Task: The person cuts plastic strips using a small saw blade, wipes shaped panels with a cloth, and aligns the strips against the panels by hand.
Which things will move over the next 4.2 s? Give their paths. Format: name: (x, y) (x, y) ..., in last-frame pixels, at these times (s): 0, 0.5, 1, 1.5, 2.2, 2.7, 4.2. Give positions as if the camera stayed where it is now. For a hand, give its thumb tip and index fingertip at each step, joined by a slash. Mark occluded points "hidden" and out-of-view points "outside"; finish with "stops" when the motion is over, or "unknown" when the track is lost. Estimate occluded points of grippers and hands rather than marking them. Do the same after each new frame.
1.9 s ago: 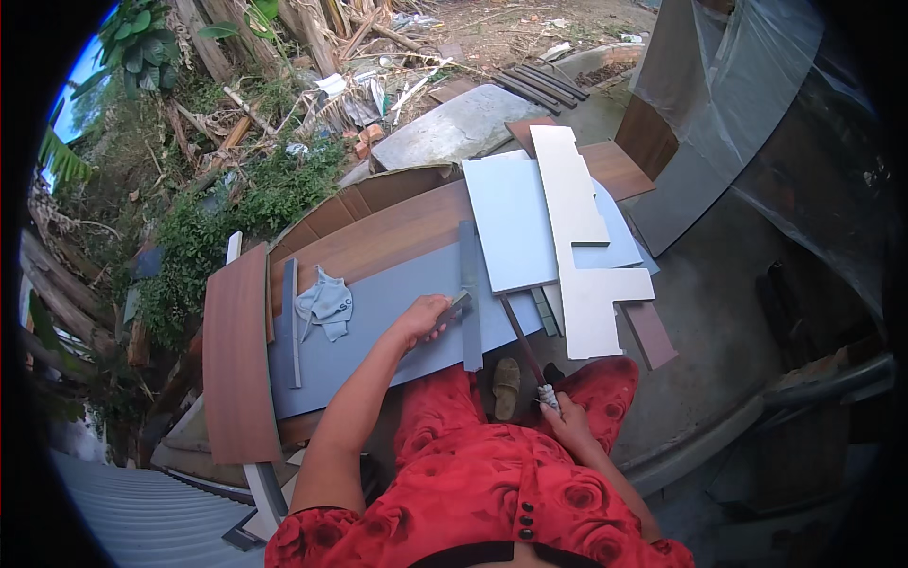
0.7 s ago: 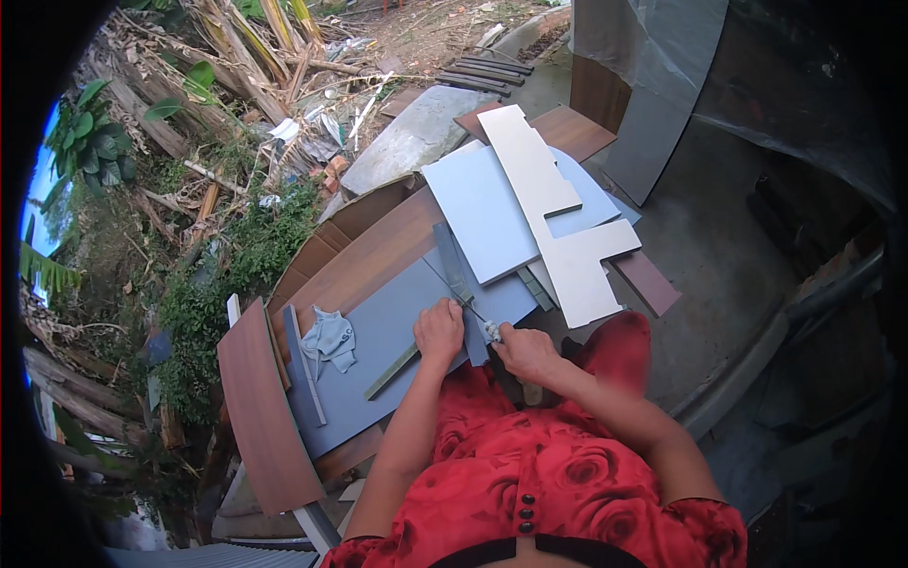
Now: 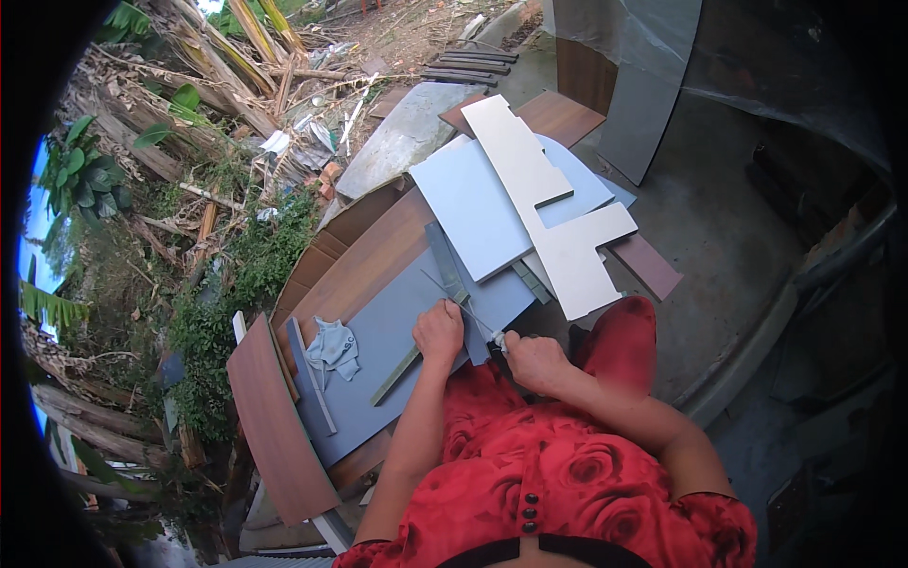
small saw blade with wrapped handle: (470, 312) (463, 302) (460, 298) (462, 305) (458, 299) (459, 299) (490, 327)
right hand: (513, 351)/(518, 345) (496, 336)/(502, 331) (492, 333)/(500, 326) (497, 337)/(506, 331) (491, 332)/(499, 325) (492, 330)/(500, 326) (531, 362)/(538, 357)

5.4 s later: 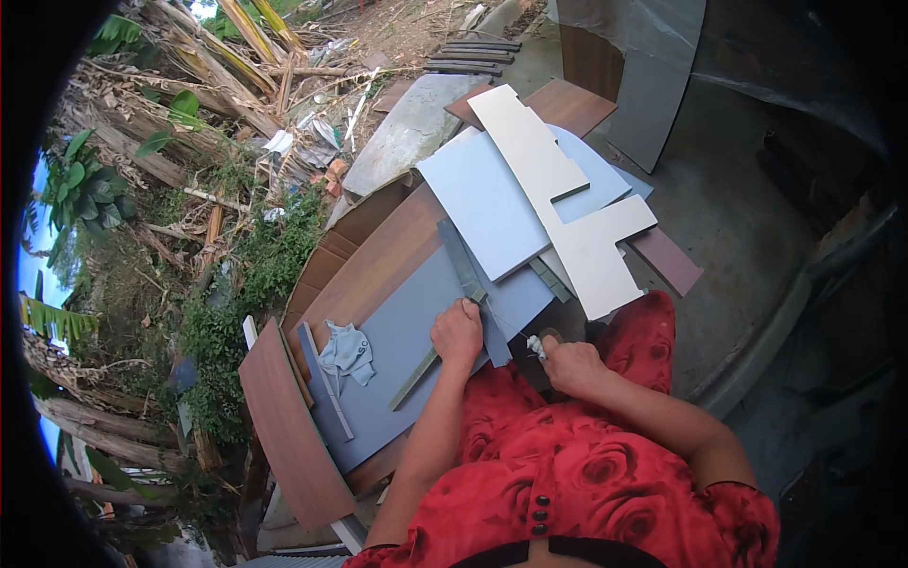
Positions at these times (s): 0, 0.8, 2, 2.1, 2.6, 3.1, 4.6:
small saw blade with wrapped handle: (505, 322) (514, 330) (523, 335) (517, 331) (523, 331) (502, 313) (537, 338)
right hand: (547, 358)/(553, 352) (557, 366)/(566, 360) (562, 371)/(569, 366) (558, 368)/(566, 363) (564, 368)/(570, 364) (538, 345)/(542, 340) (578, 376)/(583, 370)

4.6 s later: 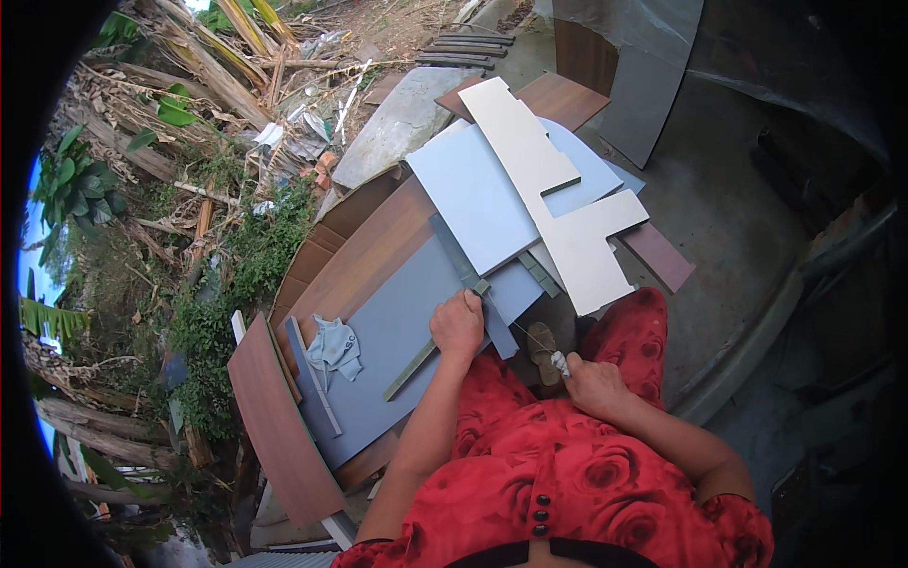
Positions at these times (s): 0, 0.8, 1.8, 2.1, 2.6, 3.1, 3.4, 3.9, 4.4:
small saw blade with wrapped handle: (526, 334) (493, 307) (520, 331) (484, 295) (495, 310) (509, 325) (494, 307) (484, 293) (494, 303)
right hand: (568, 372)/(573, 366) (528, 340)/(534, 335) (562, 374)/(570, 366) (517, 332)/(524, 325) (532, 346)/(540, 339) (551, 362)/(557, 358) (529, 339)/(534, 334) (516, 327)/(519, 321) (526, 336)/(531, 333)

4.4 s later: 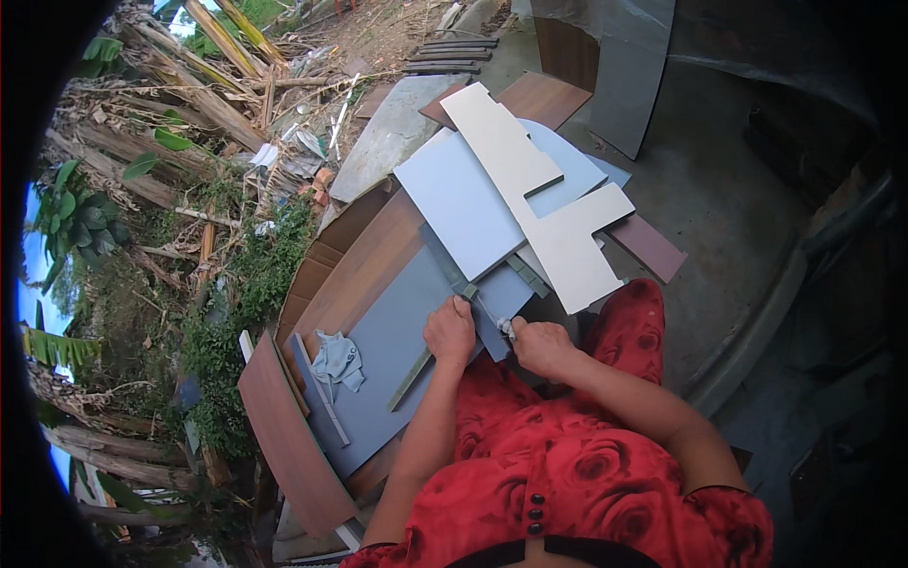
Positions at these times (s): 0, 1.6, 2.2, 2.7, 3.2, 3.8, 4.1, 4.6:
green plastic strip: (427, 355) (427, 357) (427, 357) (428, 355) (447, 309) (425, 314) (424, 322) (430, 333)
small saw blade with wrapped handle: (485, 308) (515, 335) (511, 331) (516, 332) (508, 338) (548, 333) (553, 329) (560, 316)
left hand: (458, 300)/(456, 308) (461, 301)/(459, 310) (462, 301)/(459, 309) (462, 298)/(459, 307) (436, 295)/(441, 307) (410, 307)/(419, 322) (408, 315)/(423, 331) (421, 316)/(428, 330)
right hand: (519, 338)/(524, 334) (557, 367)/(561, 361) (555, 366)/(559, 359) (558, 371)/(564, 364) (555, 381)/(564, 372) (580, 382)/(590, 374) (579, 380)/(591, 375) (585, 370)/(594, 364)

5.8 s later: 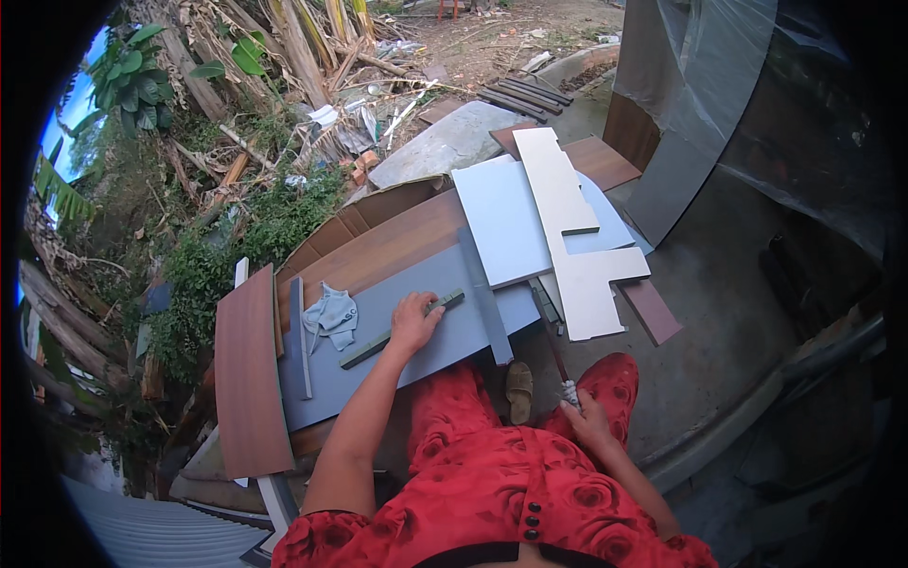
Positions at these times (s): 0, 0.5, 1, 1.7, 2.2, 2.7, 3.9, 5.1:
green plastic strip: (392, 335) (401, 371) (397, 393) (382, 367) (384, 359) (387, 355) (403, 335) (407, 336)
small saw blade with wrapped handle: (555, 351) (531, 357) (506, 364) (513, 343) (511, 341) (511, 343) (461, 298) (462, 291)
left hand: (439, 310)/(433, 300) (451, 334)/(442, 329) (454, 362)/(445, 352) (435, 322)/(426, 315) (443, 320)/(431, 307) (440, 316)/(430, 309) (445, 292)/(431, 293) (450, 291)/(435, 294)

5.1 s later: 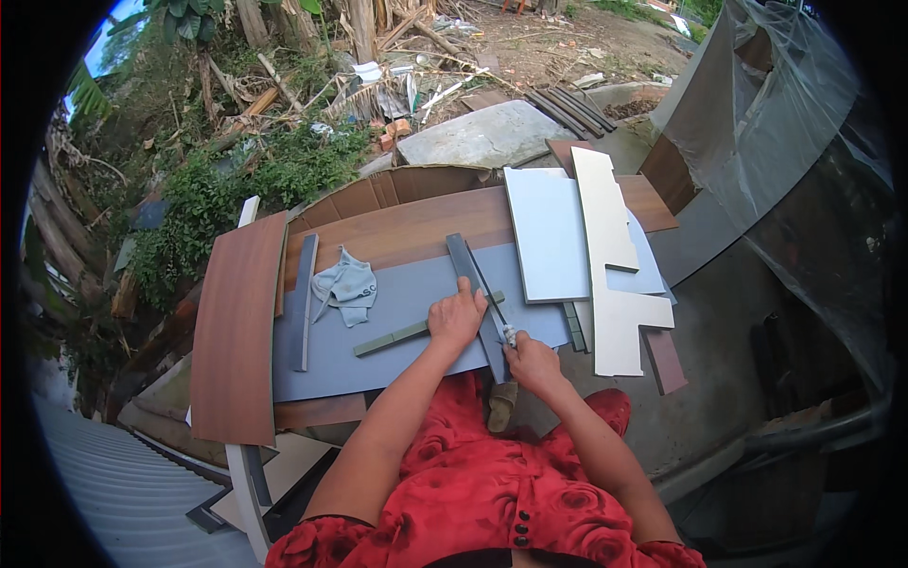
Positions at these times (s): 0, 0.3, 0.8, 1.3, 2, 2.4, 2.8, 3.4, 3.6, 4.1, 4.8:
small saw blade with wrapped handle: (491, 297) (512, 347) (501, 328) (494, 308) (503, 329) (492, 302) (510, 343) (510, 342) (495, 305) (499, 317) (497, 313)
right hand: (507, 351)/(520, 352) (526, 400)/(542, 398) (518, 381)/(533, 379) (509, 360)/(523, 359) (519, 382)/(533, 380) (509, 357)/(523, 358) (525, 396)/(540, 395) (526, 397)/(542, 395) (510, 358)/(524, 359) (516, 372)/(532, 372) (514, 367)/(529, 366)

